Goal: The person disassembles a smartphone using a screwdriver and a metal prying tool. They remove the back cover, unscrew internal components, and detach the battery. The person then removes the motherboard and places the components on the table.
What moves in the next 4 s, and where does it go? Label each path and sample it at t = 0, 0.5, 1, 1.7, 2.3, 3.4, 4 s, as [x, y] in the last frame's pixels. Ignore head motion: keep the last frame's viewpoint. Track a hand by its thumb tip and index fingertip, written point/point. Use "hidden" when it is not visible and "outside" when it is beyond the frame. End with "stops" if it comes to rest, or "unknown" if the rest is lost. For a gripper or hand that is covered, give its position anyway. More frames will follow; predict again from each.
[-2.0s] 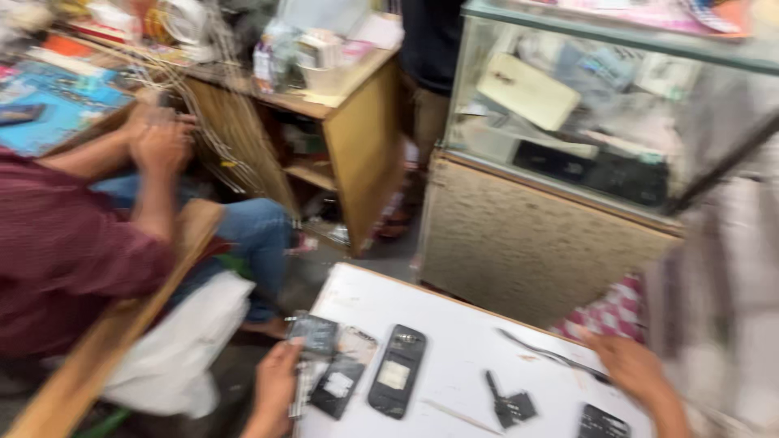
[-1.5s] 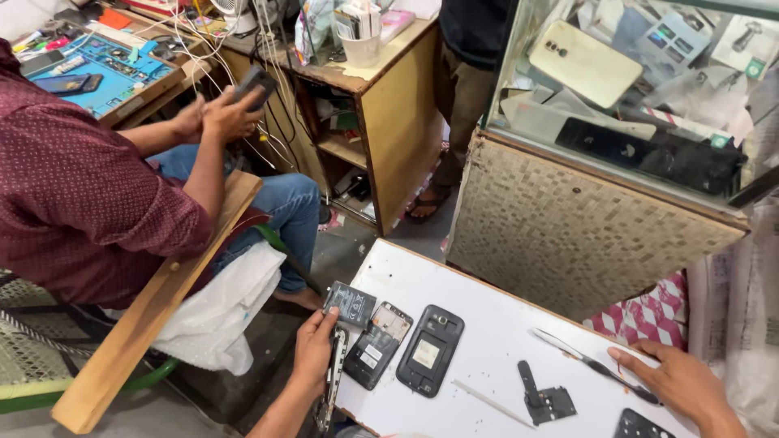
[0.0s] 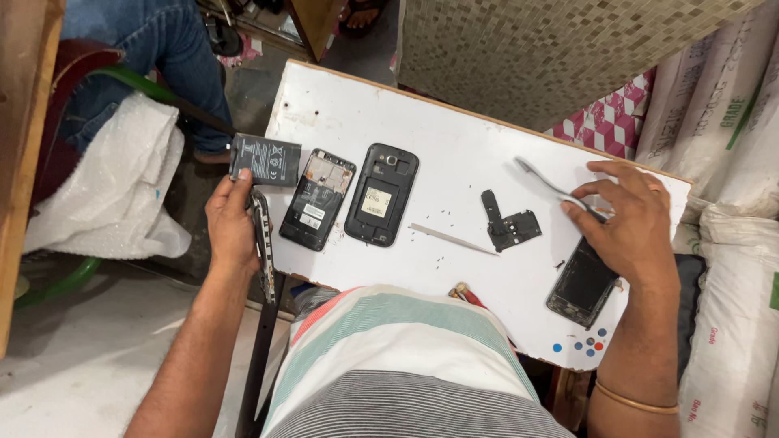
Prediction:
black phone battery: [267, 161] [273, 155] [267, 161] [267, 161] [269, 170] [286, 180] [262, 157]
open phone frame with silver interior: [264, 247] [269, 243] [266, 250] [265, 246] [272, 257] [290, 256] [263, 241]
metal tweezers: [453, 238] [453, 238] [475, 220] [494, 203] [465, 221] [492, 224] [469, 262]
black and white toothbrush: [560, 191] [574, 208] stops
left hand: [245, 172]/[257, 185] [251, 167]/[265, 174] [246, 173]/[259, 177] [244, 174]/[259, 178] [250, 182]/[265, 178] [267, 189]/[281, 185] [240, 169]/[256, 169]
right hand: [566, 208]/[581, 197] [473, 262]/[480, 243] [487, 252]/[493, 243] [498, 232]/[502, 230] [476, 246]/[482, 240] [512, 241]/[509, 228] [509, 263]/[492, 251]

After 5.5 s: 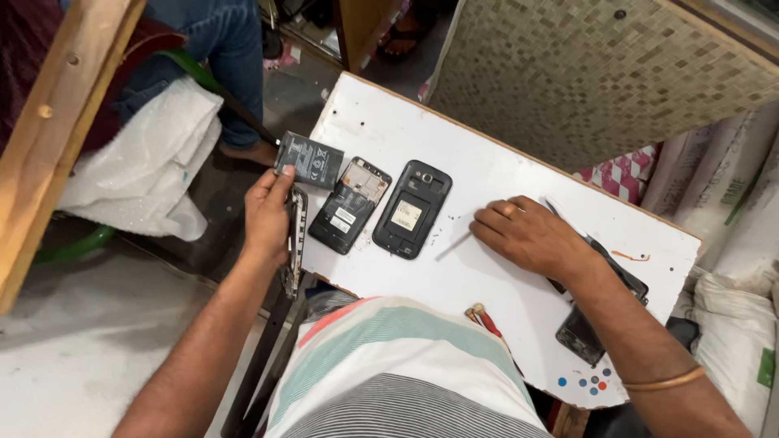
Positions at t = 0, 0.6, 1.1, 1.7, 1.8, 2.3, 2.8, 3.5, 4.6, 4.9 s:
black phone battery: [309, 161] [331, 184] [316, 169] [498, 272] [493, 270] [506, 277] [587, 231] [501, 177] [514, 182] [514, 182]
open phone frame with silver interior: [296, 241] [319, 256] [305, 240] hidden hidden hidden [349, 283] [393, 263] [448, 228] [443, 230]
metal tweezers: [455, 246] [475, 295] [539, 228] stops
left hand: [287, 167]/[299, 170] [317, 189]/[331, 190] [297, 179]/[311, 180] [476, 263]/[459, 266] [475, 262]/[460, 270] [475, 266]/[463, 280] [327, 194]/[359, 206] [378, 234]/[385, 204] [437, 207]/[435, 161] [433, 198]/[440, 162]
right hand: [495, 237]/[476, 223] [496, 265]/[482, 251] [493, 280]/[499, 257] [490, 264]/[491, 243] [491, 261]/[491, 243] [503, 276]/[500, 256] [554, 248]/[567, 223] [500, 196]/[524, 169] [464, 264]/[463, 240] [457, 270]/[454, 246]

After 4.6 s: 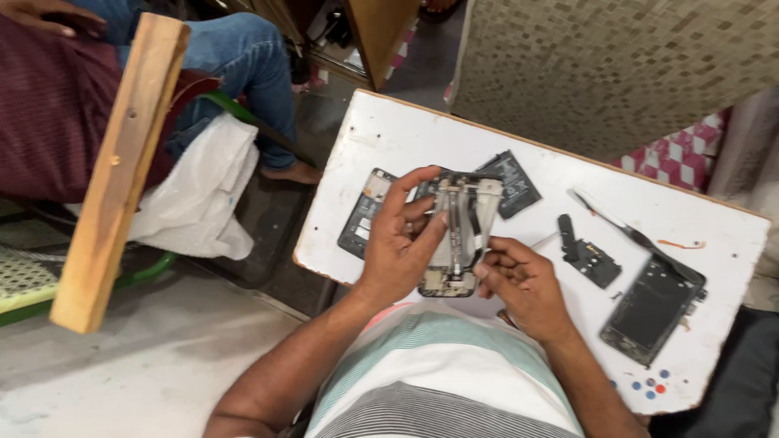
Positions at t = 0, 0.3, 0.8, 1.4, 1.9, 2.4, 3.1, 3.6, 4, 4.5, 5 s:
open phone frame with silver interior: [460, 236] [454, 239] [449, 253] [473, 227] [518, 211] [619, 219] [579, 231] [553, 254] [552, 240] [499, 251] [484, 262]
black flex ribbon cable: [454, 231] [440, 234] [423, 236] [423, 202] [432, 184] [472, 226] hidden hidden hidden hidden hidden
left hand: [443, 218]/[436, 170] [437, 210]/[440, 172] [426, 208]/[432, 195] [463, 237]/[462, 226] [442, 228]/[439, 219] [468, 252]/[469, 225] outside/[723, 408] unknown
right hand: [482, 271]/[480, 244] [474, 278]/[470, 252] [475, 289]/[467, 261] [473, 272]/[486, 245] [520, 255]/[523, 227] [609, 265]/[625, 242] [577, 262]/[594, 242] [558, 278]/[575, 254] [555, 287]/[572, 255] [507, 297]/[506, 255] [550, 266]/[527, 248]

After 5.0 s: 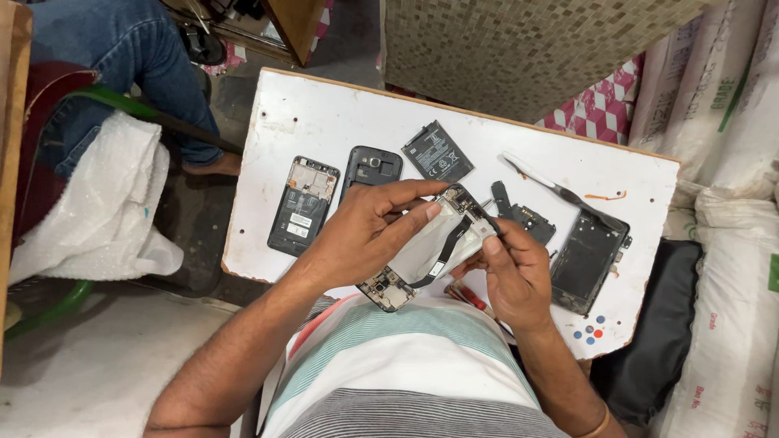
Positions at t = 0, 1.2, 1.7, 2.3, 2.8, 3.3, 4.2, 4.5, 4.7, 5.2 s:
open phone frame with silver interior: [426, 248] [364, 248] [377, 259] [383, 270] [378, 268] [408, 276] [416, 273] [422, 277] [413, 274] [405, 265]
metal tweezers: [462, 252] [462, 252] [437, 252] [473, 227] [483, 280] [596, 249] [535, 210] [526, 197] [512, 187] [490, 169]
black plastic motherboard cover: [527, 220] [527, 220] [546, 241] [534, 247] [518, 256] stops
left hand: [434, 211]/[447, 190] [352, 203]/[360, 194] [382, 239]/[395, 220] [382, 257]/[397, 234] [382, 232]/[396, 219] [420, 253]/[430, 235] [427, 261]/[438, 242] [428, 263]/[440, 244] [424, 255]/[436, 241] [420, 236]/[429, 231]
right hand: [493, 241]/[471, 225] [479, 257]/[471, 246] [472, 260]/[472, 250] [498, 232]/[513, 194] [479, 287]/[471, 277] [546, 257]/[557, 229] [488, 228]/[496, 217] [482, 224]/[485, 215] [472, 213]/[473, 202] [458, 192]/[461, 183]

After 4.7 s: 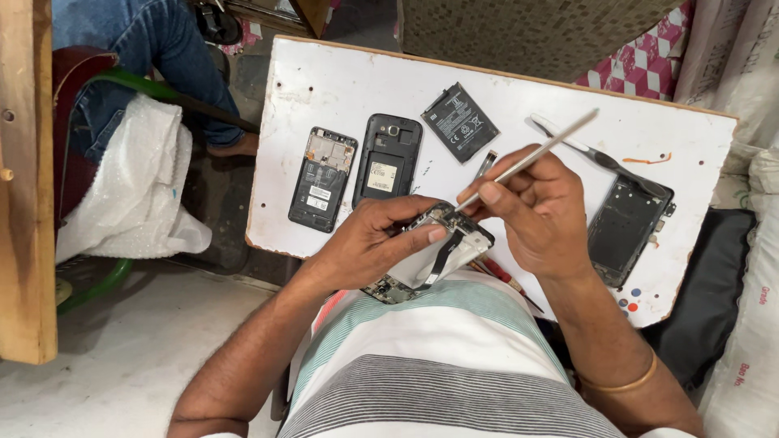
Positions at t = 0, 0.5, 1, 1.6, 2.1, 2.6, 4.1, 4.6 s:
open phone frame with silver interior: [428, 253] [420, 243] [418, 244] [414, 228] [420, 237] [415, 241] [415, 252] [414, 255]
metal tweezers: [527, 159] [509, 140] [508, 134] [519, 200] [510, 217] [491, 239] [552, 219] [539, 228]
left hand: [439, 234]/[452, 218] [435, 213]/[444, 207] [433, 211]/[442, 201] [408, 186]/[416, 167] [412, 196]/[423, 173] [405, 197]/[406, 150] [411, 195]/[426, 169] [408, 193]/[423, 167]
right hand: [489, 186]/[491, 174] [474, 165]/[478, 154] [471, 158]/[475, 147] [475, 189]/[492, 184] [471, 208]/[486, 205] [453, 221]/[470, 217] [521, 197]/[542, 195] [513, 213]/[518, 197]

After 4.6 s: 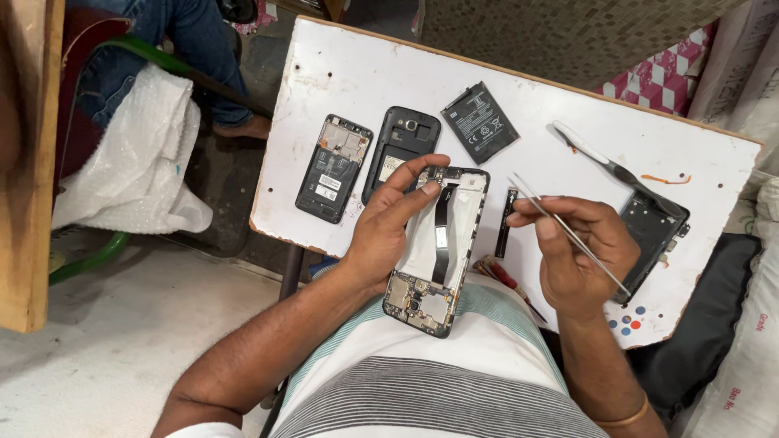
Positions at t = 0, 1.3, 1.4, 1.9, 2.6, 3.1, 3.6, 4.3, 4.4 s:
open phone frame with silver interior: [436, 252] [458, 240] [459, 240] [449, 243] [453, 246] [461, 251] [460, 246] [465, 250] [466, 252]
metal tweezers: [570, 235] [498, 233] [518, 230] [501, 206] [509, 210] stops
left hand: [435, 188]/[451, 162] [460, 201]/[458, 161] [461, 203]/[458, 160] [449, 200]/[447, 162] [454, 208]/[454, 170] [464, 217]/[466, 182] [449, 199]/[461, 177] [453, 203]/[463, 182] [459, 206]/[467, 183]
right hand: [543, 217]/[549, 201] [496, 244]/[497, 220] [515, 234]/[525, 202] [510, 218]/[518, 213] [515, 220]/[526, 216] [516, 221]/[532, 225] [525, 221]/[533, 216] stops

